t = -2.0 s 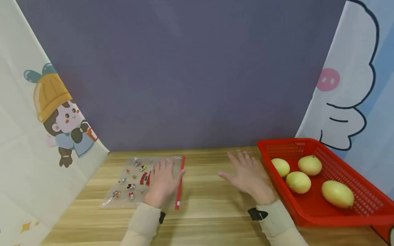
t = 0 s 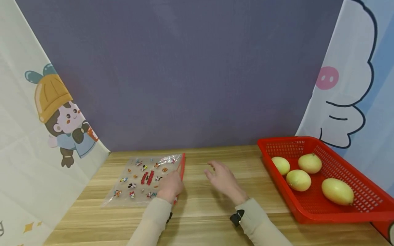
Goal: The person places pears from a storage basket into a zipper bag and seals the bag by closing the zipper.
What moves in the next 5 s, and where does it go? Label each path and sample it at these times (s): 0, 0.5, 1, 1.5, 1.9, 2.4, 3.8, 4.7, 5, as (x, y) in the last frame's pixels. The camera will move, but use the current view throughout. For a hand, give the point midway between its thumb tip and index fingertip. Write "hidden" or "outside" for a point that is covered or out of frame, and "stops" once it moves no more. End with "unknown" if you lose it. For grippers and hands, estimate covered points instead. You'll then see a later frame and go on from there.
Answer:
clear cartoon-print bag with red zipper: (147, 180) (153, 177) (159, 176) (166, 175) (168, 175) (166, 175) (190, 166) (190, 164) (192, 164)
left hand: (179, 183) (180, 181) (184, 175) (190, 173) (192, 175) (191, 167) (173, 159) (177, 152) (181, 149)
right hand: (207, 167) (202, 169) (199, 170) (200, 169) (201, 169) (205, 170) (224, 162) (221, 147) (222, 142)

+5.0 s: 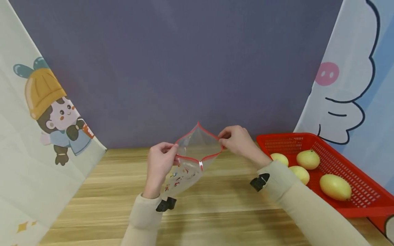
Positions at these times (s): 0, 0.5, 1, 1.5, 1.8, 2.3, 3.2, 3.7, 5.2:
right hand: (221, 140) (226, 142) (241, 145) (256, 140) (261, 138) (267, 140) (274, 152) (271, 160) (277, 165)

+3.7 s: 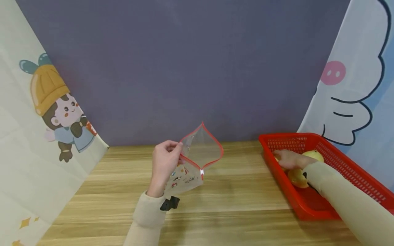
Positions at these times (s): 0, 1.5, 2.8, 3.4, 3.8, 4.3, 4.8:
yellow pear: (282, 162) (285, 160) (288, 147) (283, 143) (277, 141) (264, 137) (256, 135)
right hand: (274, 160) (280, 164) (283, 147) (277, 141) (270, 139) (258, 135) (249, 132)

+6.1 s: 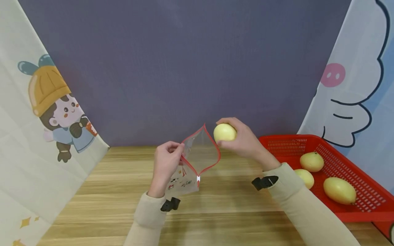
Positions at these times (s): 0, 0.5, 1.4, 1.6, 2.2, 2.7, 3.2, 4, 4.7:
yellow pear: (225, 135) (213, 139) (201, 148) (202, 149) (200, 150) (176, 175) stops
right hand: (220, 134) (207, 139) (196, 149) (195, 151) (192, 150) (195, 143) (199, 142) (223, 138) (247, 135)

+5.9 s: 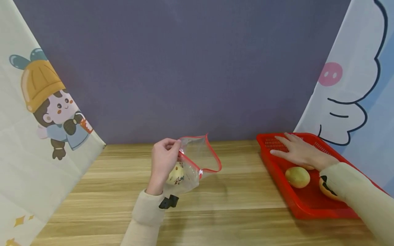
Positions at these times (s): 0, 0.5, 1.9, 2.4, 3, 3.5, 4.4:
yellow pear: (297, 177) (297, 177) (294, 178) (296, 176) (295, 169) (293, 161) (283, 152)
right hand: (277, 146) (283, 157) (286, 176) (287, 178) (287, 171) (285, 162) (275, 152)

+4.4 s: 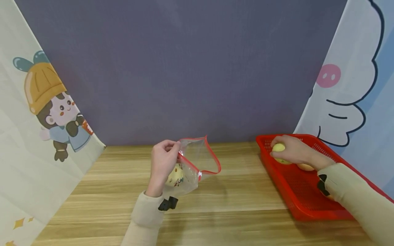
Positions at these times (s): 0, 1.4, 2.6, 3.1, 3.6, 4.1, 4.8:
yellow pear: (282, 153) (257, 150) (234, 147) (228, 147) (219, 148) (212, 149) (205, 152)
right hand: (275, 153) (250, 150) (227, 147) (220, 147) (212, 146) (205, 149) (197, 153)

